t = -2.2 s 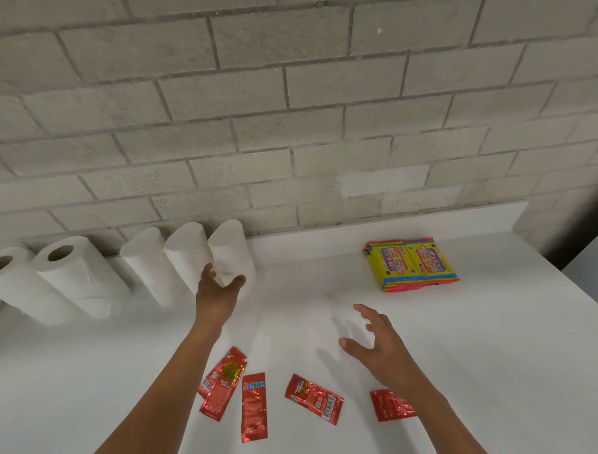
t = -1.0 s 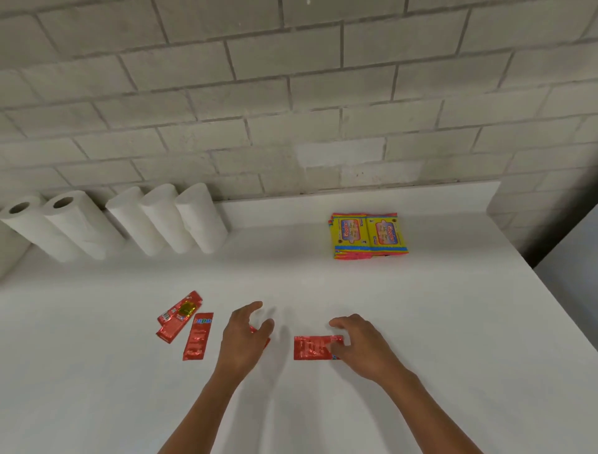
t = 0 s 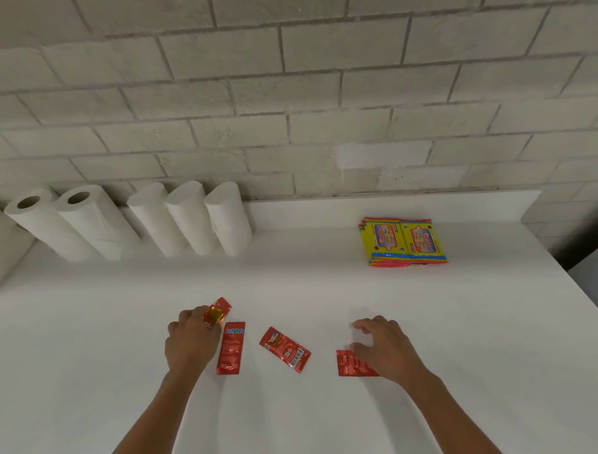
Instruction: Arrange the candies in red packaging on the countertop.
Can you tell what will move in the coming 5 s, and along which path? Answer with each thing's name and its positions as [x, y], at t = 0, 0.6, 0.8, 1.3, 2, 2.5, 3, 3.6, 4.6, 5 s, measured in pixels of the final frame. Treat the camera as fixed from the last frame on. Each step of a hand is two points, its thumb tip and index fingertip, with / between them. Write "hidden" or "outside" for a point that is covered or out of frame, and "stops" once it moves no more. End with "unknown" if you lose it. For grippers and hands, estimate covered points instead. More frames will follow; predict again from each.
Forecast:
red candy sachet: [214, 315] [229, 303] [280, 298] [405, 306] [484, 298] [506, 267] [520, 242] [511, 234] [521, 233] [522, 234]
left hand: [216, 320]/[206, 308] [233, 306]/[231, 299] [285, 299]/[289, 294] [397, 319]/[421, 311] [485, 294]/[495, 279] [504, 257]/[501, 233] [469, 264]/[473, 254] [455, 261]/[458, 255] [460, 261]/[466, 254] [432, 261]/[435, 250]
right hand: [351, 339]/[352, 321] [360, 332]/[359, 312] [375, 323]/[370, 308] [437, 286]/[423, 286] [511, 299]/[500, 291] [525, 270]/[515, 266] [530, 243]/[529, 242] [522, 231]/[528, 241] [531, 239]/[536, 240] [501, 262]/[501, 257]

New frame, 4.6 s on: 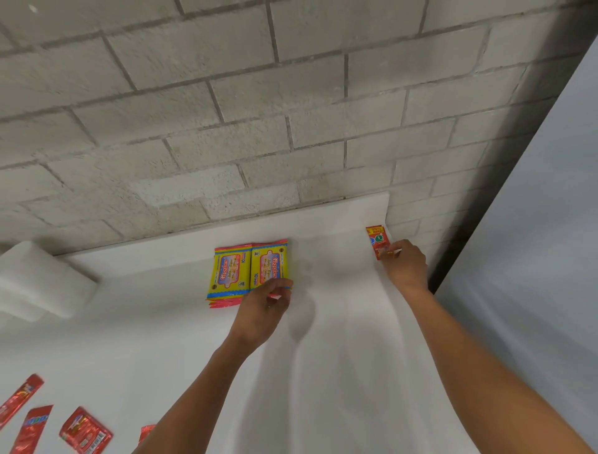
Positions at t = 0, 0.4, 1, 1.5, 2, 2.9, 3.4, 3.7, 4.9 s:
red candy sachet: [17, 401] [17, 401] [17, 401] [29, 393] [31, 374] [167, 347] [269, 324] [309, 302] [340, 250]
left hand: [285, 296]/[291, 288] [236, 310]/[242, 294] [73, 391]/[78, 371] [4, 415]/outside [16, 395]/[10, 390] [151, 369]/[154, 338] [263, 343]/[264, 313] [296, 319]/[295, 296] [258, 315]/[264, 304]
right hand: [380, 250]/[391, 248] [329, 290]/[334, 282] [200, 355]/[201, 345] [157, 370]/[163, 357] [146, 370]/[153, 357] [226, 355]/[228, 348] [278, 327]/[273, 327] [317, 308]/[313, 307] [346, 248]/[350, 257]

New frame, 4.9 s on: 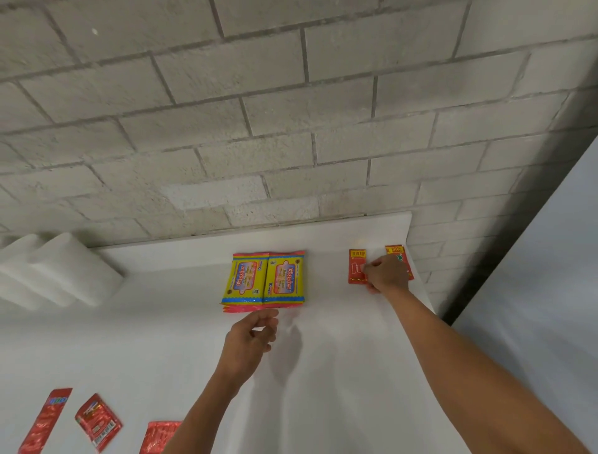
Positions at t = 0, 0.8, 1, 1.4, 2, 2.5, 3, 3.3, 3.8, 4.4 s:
red candy sachet: [45, 421] [45, 421] [45, 421] [50, 411] [58, 386] [117, 383] [193, 382] [236, 370] [298, 345] [378, 282]
left hand: [269, 325]/[276, 315] [167, 357]/[173, 341] [101, 384]/[106, 367] [47, 424]/[27, 407] [49, 396]/[49, 392] [106, 391]/[108, 380] [194, 402]/[193, 381] [221, 381]/[221, 361] [283, 358]/[281, 331] [291, 358]/[295, 340]
right hand: [363, 265]/[366, 275] [280, 317]/[283, 306] [235, 333]/[239, 323] [173, 352]/[180, 340] [121, 373]/[132, 360] [119, 390]/[123, 386] [206, 364]/[210, 347] [242, 340]/[247, 329] [296, 341]/[294, 333] [378, 281]/[378, 272]

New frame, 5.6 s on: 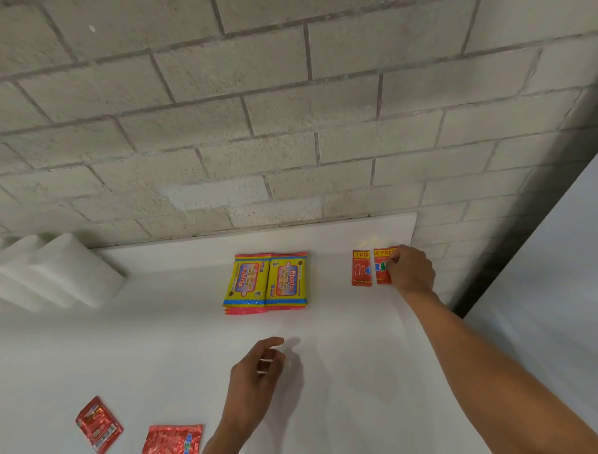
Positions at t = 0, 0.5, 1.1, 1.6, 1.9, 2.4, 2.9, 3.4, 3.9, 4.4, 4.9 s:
red candy sachet: [173, 440] [173, 440] [173, 440] [173, 440] [173, 440] [173, 440] [173, 440] [175, 435] [174, 411] [213, 393] [277, 374]
left hand: [279, 356]/[285, 344] [277, 360]/[283, 347] [275, 359]/[281, 348] [221, 363]/[228, 351] [125, 403]/[130, 380] [106, 428]/[94, 393] [145, 423]/[147, 385] [161, 435]/[177, 412] [165, 421]/[171, 404] [207, 419]/[204, 403] [260, 384]/[257, 358]
right hand: [389, 256]/[391, 258] [357, 288]/[353, 281] [360, 285]/[357, 274] [335, 300]/[332, 286] [282, 311]/[280, 294] [224, 333]/[219, 320] [192, 359]/[195, 342] [194, 373]/[198, 356] [206, 380]/[209, 367] [221, 388]/[219, 390] [291, 358]/[289, 356]

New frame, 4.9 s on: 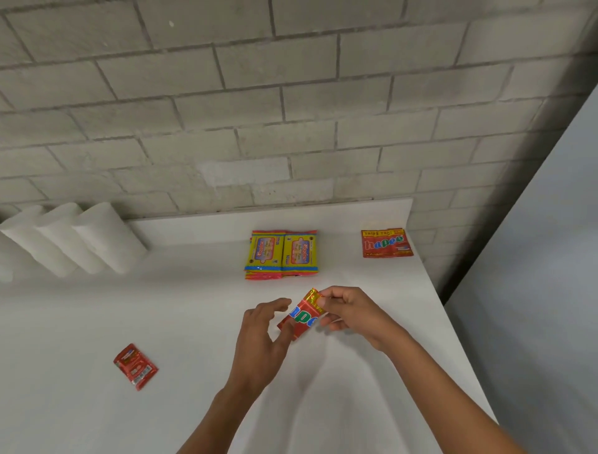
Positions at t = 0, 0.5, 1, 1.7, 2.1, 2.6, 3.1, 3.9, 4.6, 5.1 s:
red candy sachet: [303, 315] [339, 287] [349, 246] [355, 242] stops
red candy sachet: [136, 366] [136, 366] [136, 366] [136, 366] [136, 366] [136, 366] [134, 365] [131, 364] [148, 322] [220, 306]
left hand: [291, 319]/[289, 298] [329, 290]/[331, 285] [346, 250]/[345, 247] [352, 247]/[351, 247] [357, 243]/[350, 239] [319, 270]/[318, 261] [172, 332]/[164, 318] [133, 357]/[130, 331] [154, 311]/[152, 300] [220, 318]/[218, 294]
right hand: [317, 299]/[313, 300] [350, 268]/[346, 263] [379, 273]/[376, 266] [407, 278]/[404, 275] [405, 281]/[403, 278] [364, 291]/[361, 286] [257, 320]/[253, 314] [178, 330]/[178, 325] [177, 307]/[171, 312] [224, 299]/[221, 296]

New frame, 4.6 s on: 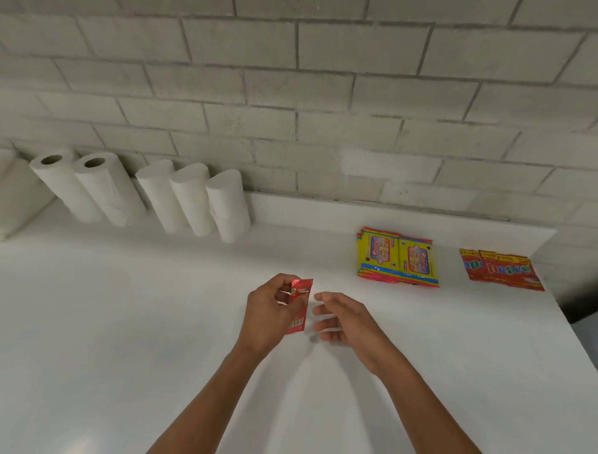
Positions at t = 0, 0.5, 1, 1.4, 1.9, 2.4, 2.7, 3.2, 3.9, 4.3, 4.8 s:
red candy sachet: [298, 305] [380, 307] [444, 318] [484, 304] [476, 266] [456, 260] stops
left hand: [304, 294]/[306, 284] [375, 319]/[380, 294] [420, 312]/[419, 301] [460, 311]/[463, 306] [468, 276]/[473, 276] [458, 270]/[458, 275] [459, 266]/[455, 265] [471, 270]/[461, 262] [406, 286]/[396, 253] [395, 277]/[387, 252] [386, 273]/[379, 251]
right hand: [324, 295]/[313, 299] [377, 299]/[371, 295] [450, 294]/[438, 292] [497, 287]/[489, 277] [547, 329]/[538, 323] [556, 345]/[549, 339] [558, 349]/[549, 342] [559, 348]/[549, 340] [462, 290]/[459, 277] [427, 283]/[424, 268] [419, 280]/[422, 260]

